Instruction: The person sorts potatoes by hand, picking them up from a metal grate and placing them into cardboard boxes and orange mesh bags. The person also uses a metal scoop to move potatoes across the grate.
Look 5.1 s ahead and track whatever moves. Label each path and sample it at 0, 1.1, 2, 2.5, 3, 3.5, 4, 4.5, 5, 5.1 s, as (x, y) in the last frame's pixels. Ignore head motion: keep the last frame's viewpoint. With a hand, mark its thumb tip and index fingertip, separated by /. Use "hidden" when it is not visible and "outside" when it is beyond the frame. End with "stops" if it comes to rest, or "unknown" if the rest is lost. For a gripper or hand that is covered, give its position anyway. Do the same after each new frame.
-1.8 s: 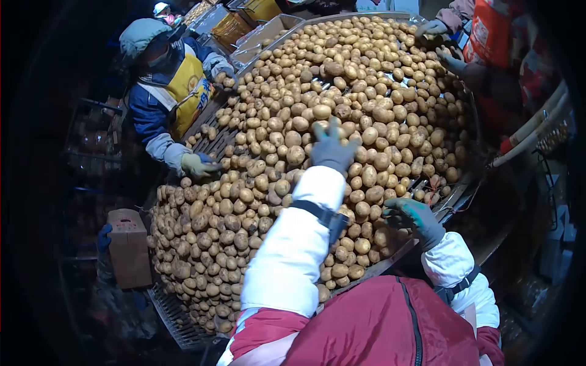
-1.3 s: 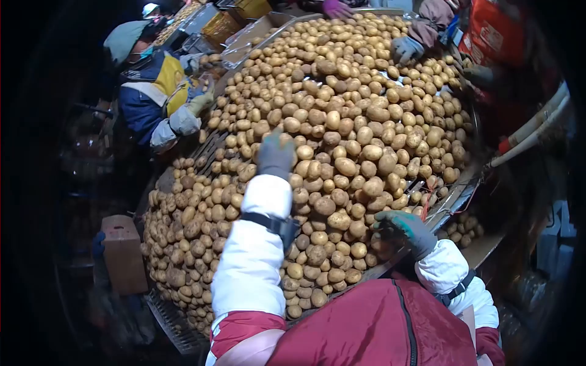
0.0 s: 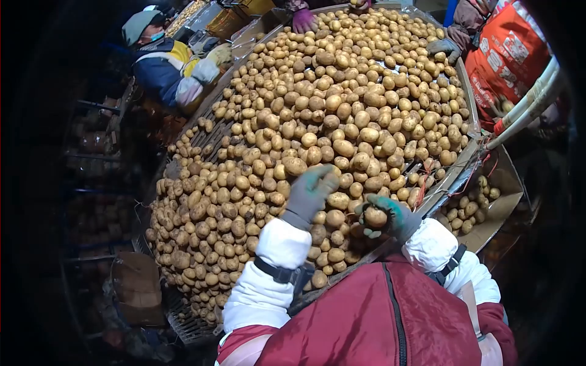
round brown potato: (375, 217) (415, 236) (478, 285) hidden hidden hidden hidden hidden hidden hidden
oval tan potato: hidden (359, 157) (484, 269) hidden hidden hidden hidden hidden hidden hidden
oval golden potato: hidden hidden hidden hidden hidden (327, 186) (378, 229) (390, 235) (456, 243) (464, 247)
round tan potato: hidden hidden hidden hidden hidden hidden (315, 141) (320, 166) (457, 219) (472, 215)
left hand: (335, 184)/(335, 171) (357, 156)/(355, 146) (394, 222)/(399, 204) (396, 224)/(399, 205) (325, 186)/(318, 167) (335, 194)/(328, 174) (313, 162)/(307, 147) (322, 171)/(314, 155) (387, 207)/(383, 188) (359, 191)/(351, 169)
right hand: (374, 193)/(361, 206) (414, 207)/(396, 208) (495, 262)/(478, 265) (517, 280)/(516, 274) (451, 198)/(440, 197) (375, 202)/(359, 209) (382, 211)/(367, 215) (387, 210)/(371, 214) (472, 214)/(448, 221) (481, 223)/(459, 228)

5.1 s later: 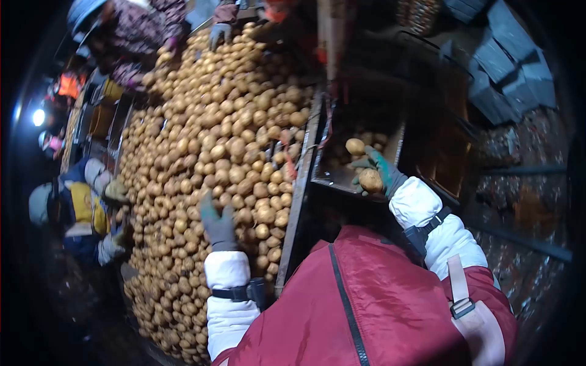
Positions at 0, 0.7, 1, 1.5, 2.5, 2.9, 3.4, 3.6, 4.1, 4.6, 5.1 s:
oval golden potato: (370, 179) (463, 174) hidden hidden hidden hidden hidden hidden hidden hidden hidden
round brown potato: hidden hidden hidden (201, 197) (263, 227) (279, 226) (337, 212) (396, 196) (453, 170) hidden hidden
oval yellow potato: hidden hidden hidden hidden hidden (205, 192) (320, 199) (391, 180) hidden hidden hidden
left hand: (229, 203)/(211, 192) (227, 191)/(203, 182) (251, 172)/(221, 158) (207, 204)/(192, 194) (172, 229)/(162, 222) (214, 196)/(197, 185) (313, 210)/(302, 182) (304, 208)/(297, 188) (305, 209)/(299, 194) (206, 246)/(182, 241) (222, 208)/(199, 199)
right hand: (369, 147)/(352, 166) (473, 159)/(466, 159) (438, 123)/(427, 120) (263, 195)/(262, 206) (245, 224)/(241, 228) (257, 225)/(249, 223) (321, 190)/(310, 203) (395, 164)/(378, 178) (458, 151)/(447, 153) (449, 128)/(443, 126) (277, 173)/(272, 178)

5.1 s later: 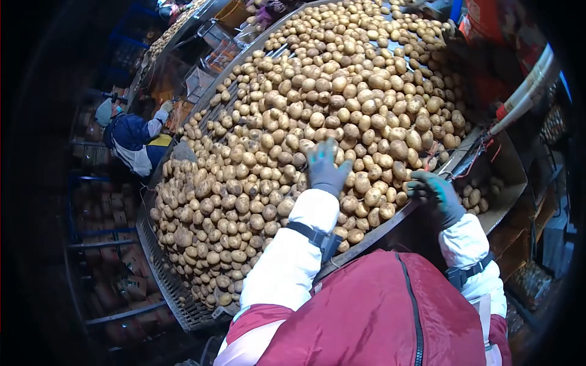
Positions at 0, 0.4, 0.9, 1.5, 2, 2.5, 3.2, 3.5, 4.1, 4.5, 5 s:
long tan potato: hidden hidden hidden (297, 142) (332, 155) (397, 208) (429, 225) (458, 226) hidden hidden hidden
oval tan potato: hidden hidden hidden hidden hidden (349, 161) (434, 202) (467, 204) hidden hidden hidden
left hand: (347, 164)/(330, 141) (308, 158)/(310, 144) (309, 151)/(314, 141) (306, 155)/(305, 140) (336, 161)/(331, 146) (348, 162)/(354, 156) (438, 210)/(435, 194) (465, 221)/(463, 196) (327, 158)/(315, 143) (305, 157)/(282, 149) (284, 103)/(272, 92)
right hand: (427, 175)/(416, 175) (379, 200)/(371, 191) (390, 212)/(384, 194) (389, 203)/(379, 196) (393, 183)/(378, 186) (397, 199)/(389, 194) (446, 206)/(427, 200) (473, 217)/(459, 213) (522, 259)/(521, 252) (468, 179)/(458, 176) (393, 163)/(385, 169)

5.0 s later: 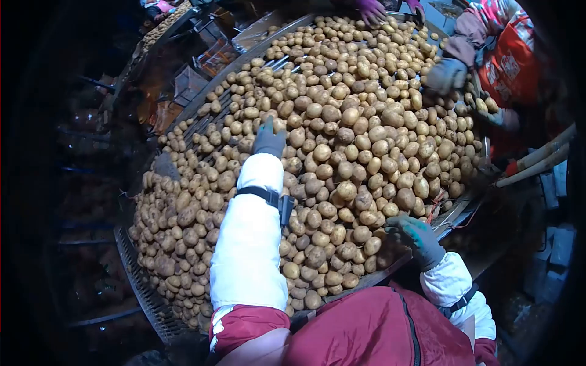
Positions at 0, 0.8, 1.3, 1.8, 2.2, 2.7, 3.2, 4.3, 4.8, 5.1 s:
small golden potato: (277, 126) (383, 225) (397, 245) (402, 255) (411, 270) (475, 309) (473, 319) hidden hidden hidden
large yellow potato: hidden hidden hidden (276, 146) (387, 243) (482, 290) hidden hidden hidden hidden
left hand: (285, 130)/(271, 114) (277, 149)/(267, 139) (279, 145)/(268, 131) (282, 147)/(278, 132) (382, 243)/(386, 214) (379, 258)/(386, 236) (382, 253)/(388, 235) (298, 275)/(283, 258) (268, 266)/(248, 250) (269, 294)/(252, 282)
right hand: (403, 222)/(392, 223) (387, 208)/(370, 217) (392, 229)/(380, 229) (396, 234)/(381, 233) (408, 255)/(393, 241) (490, 291)/(482, 283) (489, 306)/(479, 302) (376, 283)/(365, 281) (321, 310)/(303, 300) (279, 270)/(277, 257)

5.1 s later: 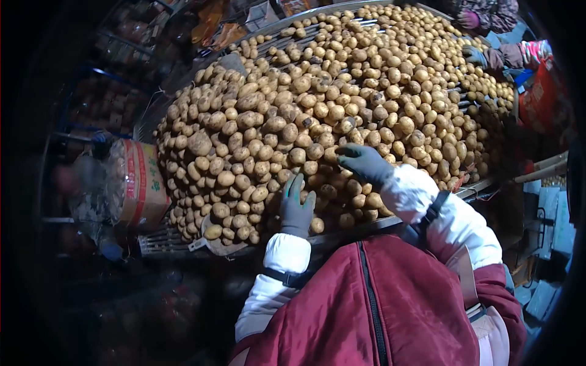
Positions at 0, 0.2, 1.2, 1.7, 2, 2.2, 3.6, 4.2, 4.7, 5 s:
mottled tan potato: hidden hidden hidden hidden (252, 118) (249, 111) (418, 210) hidden hidden hidden
left hand: (313, 194)/(301, 175) (307, 210)/(295, 192) (329, 181)/(319, 164) (255, 150)/(244, 136) (253, 126)/(243, 109) (260, 120)/(249, 106) (413, 195)/(417, 187) (434, 202)/(436, 193) (375, 181)/(374, 172) (283, 145)/(274, 129)
right hand: (339, 165)/(337, 155) (335, 160)/(329, 146) (374, 167)/(369, 160) (332, 163)/(337, 142) (323, 174)/(324, 157) (329, 166)/(327, 158) (432, 222)/(420, 213) (490, 300)/(492, 301) (473, 196)/(471, 188) (412, 174)/(403, 171)

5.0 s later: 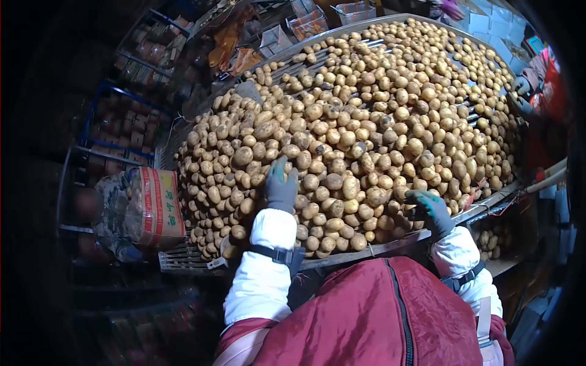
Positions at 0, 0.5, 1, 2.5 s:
oval tan potato: (286, 169) (326, 160) (384, 221) hidden
left hand: (297, 172)/(288, 157) (333, 169)/(324, 151) (253, 158)/(242, 140) (445, 230)/(444, 218)
right hand: (420, 196)/(411, 193) (374, 186)/(367, 188) (377, 222)/(372, 213) (514, 274)/(514, 268)

